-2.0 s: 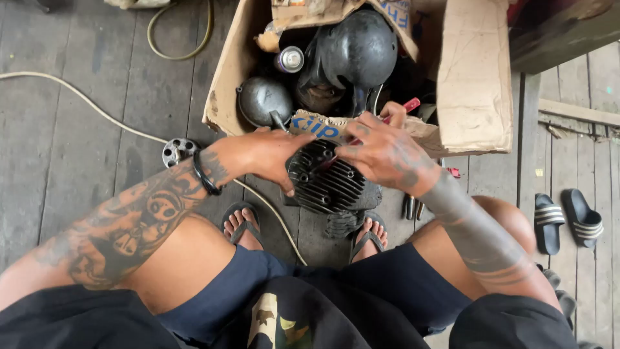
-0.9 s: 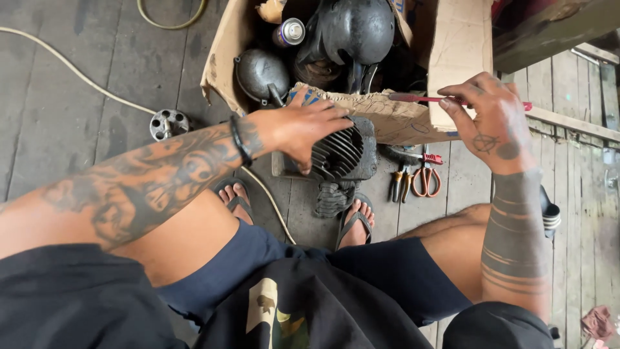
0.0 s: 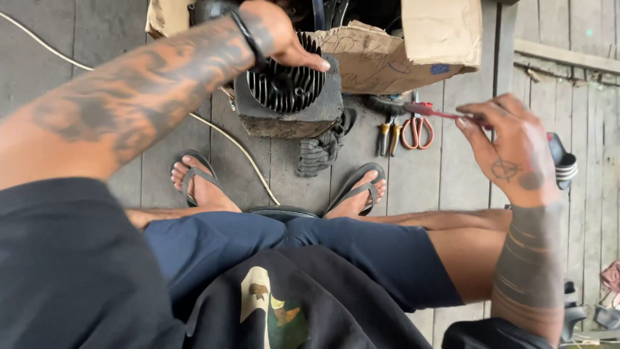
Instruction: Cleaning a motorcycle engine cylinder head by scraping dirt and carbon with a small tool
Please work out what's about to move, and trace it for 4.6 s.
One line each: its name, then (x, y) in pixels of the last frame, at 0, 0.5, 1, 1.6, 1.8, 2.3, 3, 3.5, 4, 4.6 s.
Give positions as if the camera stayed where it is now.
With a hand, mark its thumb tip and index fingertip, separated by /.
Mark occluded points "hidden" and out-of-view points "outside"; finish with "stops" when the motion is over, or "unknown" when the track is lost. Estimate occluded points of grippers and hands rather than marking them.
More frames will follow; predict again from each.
black finned cylinder head: (285, 74) (317, 83) (350, 82) (356, 93) (352, 90) stops
red toothbrush: (455, 116) (389, 151) (365, 154) (337, 155) (338, 160) (341, 148) (331, 184) (337, 171) (334, 172) (335, 142)
left hand: (275, 56)/(283, 17) (320, 90)/(329, 35) (341, 97)/(371, 44) (359, 100)/(379, 64) (350, 98)/(375, 61) (345, 96)/(372, 60) (344, 94)/(372, 58) (343, 93)/(371, 58) (346, 96)/(372, 58) (352, 89)/(368, 57)
right hand: (461, 120)/(465, 106) (390, 182)/(387, 160) (360, 184)/(372, 155) (333, 186)/(342, 154) (334, 195)/(344, 161) (338, 185)/(348, 153) (329, 211)/(337, 181) (336, 201)/(343, 172) (335, 204)/(340, 172) (341, 182)/(341, 149)

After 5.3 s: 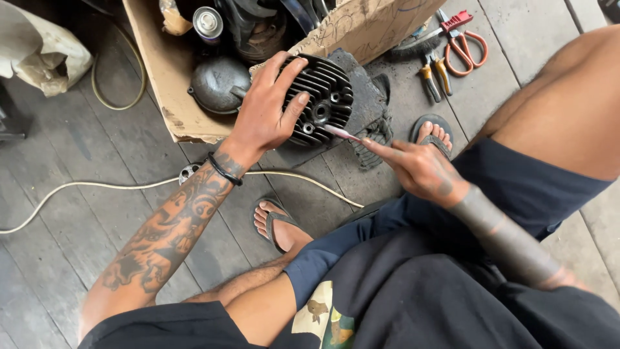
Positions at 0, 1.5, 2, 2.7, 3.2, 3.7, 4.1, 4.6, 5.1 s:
black finned cylinder head: (309, 101) (319, 98) (322, 97) (319, 97) (315, 98) (314, 102) (311, 103) (310, 107) (307, 107)
red toothbrush: (364, 142) (374, 167) (349, 157) (386, 163) (375, 136) (371, 127) (377, 132) (380, 133) (382, 140)
left hand: (305, 93)/(302, 61) (316, 98)/(311, 65) (316, 100)/(311, 65) (315, 100)/(311, 66) (312, 97)/(310, 66) (310, 102)/(311, 68) (309, 102)/(311, 67) (309, 105)/(309, 69) (317, 123)/(295, 58)
right hand: (393, 160)/(365, 140) (397, 191)/(378, 162) (376, 179)/(357, 154) (401, 180)/(385, 156) (398, 163)/(381, 137) (398, 150)/(373, 131) (409, 153)/(389, 127) (400, 155)/(389, 133) (395, 162)/(382, 138)

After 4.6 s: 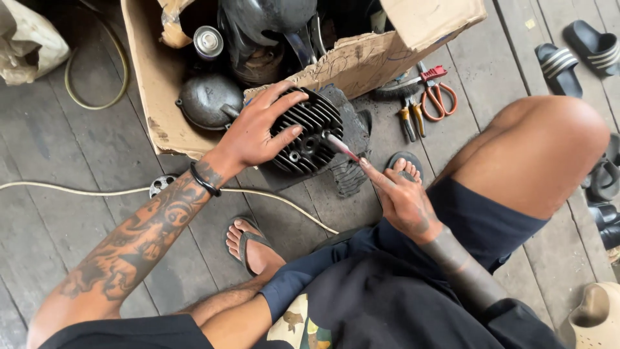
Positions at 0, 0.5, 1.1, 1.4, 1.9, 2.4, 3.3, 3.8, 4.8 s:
black finned cylinder head: (300, 131) (297, 130) (301, 134) (303, 133) (300, 136) (300, 137) (310, 139) (308, 144) (301, 133)
red toothbrush: (360, 162) (363, 170) (378, 177) (359, 168) (356, 166) (347, 161) (351, 141) (356, 162) (382, 51)
left hand: (300, 129)/(304, 95) (305, 147)/(291, 81) (291, 149)/(304, 90) (289, 151)/(304, 92) (290, 153)/(304, 93) (279, 152)/(310, 96) (279, 156)/(321, 103) (277, 159)/(317, 104) (310, 146)/(290, 93)
right hand: (377, 185)/(368, 163) (372, 192)/(363, 168) (371, 199)/(375, 173) (362, 193)/(359, 166) (361, 192)/(357, 164) (350, 195)/(349, 164) (354, 174)/(353, 139) (359, 184)/(353, 152) (394, 46)/(389, 40)

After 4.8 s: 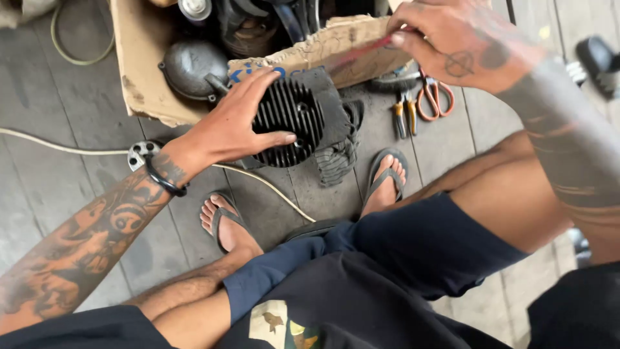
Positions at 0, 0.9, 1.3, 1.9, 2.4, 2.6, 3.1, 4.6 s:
black finned cylinder head: (282, 121) (282, 131) (280, 131) (269, 128) (268, 127) (268, 126) (272, 120) (265, 118)
red toothbrush: (387, 42) (340, 46) (329, 59) (319, 24) (294, 82) (301, 45) (304, 70) (359, 51)
left hand: (289, 138)/(276, 71) (291, 152)/(282, 87) (284, 151)/(278, 89) (270, 151)/(240, 85) (248, 163)/(233, 98) (253, 159)/(235, 97) (260, 154)/(239, 90) (256, 153)/(252, 80)
right hand: (402, 37)/(398, 29) (343, 36)/(340, 25) (330, 59)/(329, 45) (315, 25)/(324, 16) (293, 74)/(302, 66) (297, 46)/(308, 41) (304, 66)/(313, 60) (350, 57)/(360, 45)

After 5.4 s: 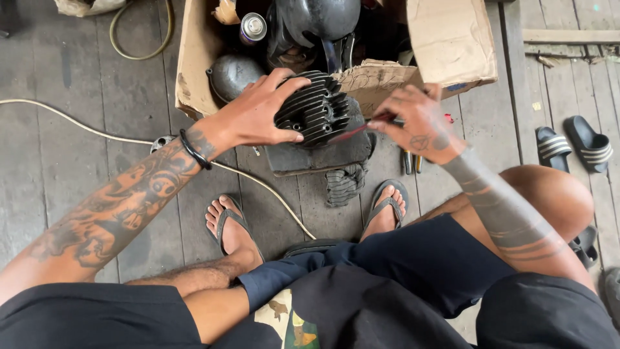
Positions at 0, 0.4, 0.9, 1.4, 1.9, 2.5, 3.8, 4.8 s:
black finned cylinder head: (309, 110) (315, 106) (314, 104) (315, 100) (314, 103) (315, 102) (320, 124) (318, 119)
red toothbrush: (373, 124) (374, 115) (383, 111) (383, 111) (370, 115) (369, 116) (360, 145) (350, 203)
left hand: (300, 139)/(306, 81) (305, 139)/(314, 79) (305, 139)/(311, 78) (307, 136)/(311, 74) (300, 129)/(308, 75) (299, 128)/(307, 74) (298, 158)/(322, 91) (294, 156)/(309, 91)
right hand: (371, 122)/(379, 118) (371, 116)/(381, 107) (374, 116)/(386, 105) (385, 111)/(397, 100) (370, 114)/(381, 107) (372, 111)/(384, 104) (357, 179)/(365, 145) (347, 220)/(351, 193)

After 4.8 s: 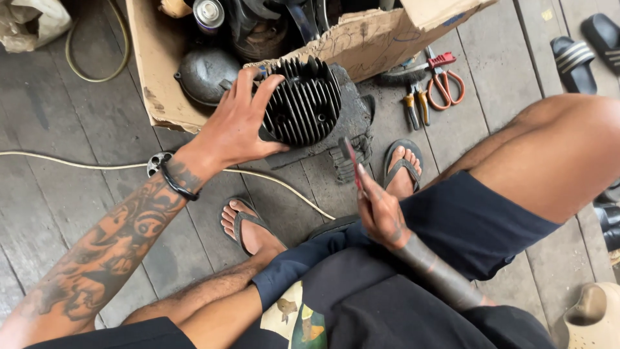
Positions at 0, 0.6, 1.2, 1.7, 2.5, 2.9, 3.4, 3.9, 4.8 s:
black finned cylinder head: (298, 103) (303, 104) (311, 115) (313, 112) (312, 116) (312, 112) (312, 114) (311, 114) (307, 112)
red toothbrush: (358, 178) (347, 182) (359, 170) (350, 183) (347, 181) stops
left hand: (286, 149)/(279, 77) (284, 147)/(281, 80) (293, 157)/(289, 92) (295, 155)/(292, 92) (294, 156)/(293, 92) (294, 155)/(292, 91) (294, 156)/(292, 91) (292, 156)/(290, 92) (287, 157)/(285, 92)
right hand: (360, 196)/(356, 168) (354, 205)/(351, 171) (356, 198)/(363, 165) (347, 205)/(350, 175) stops

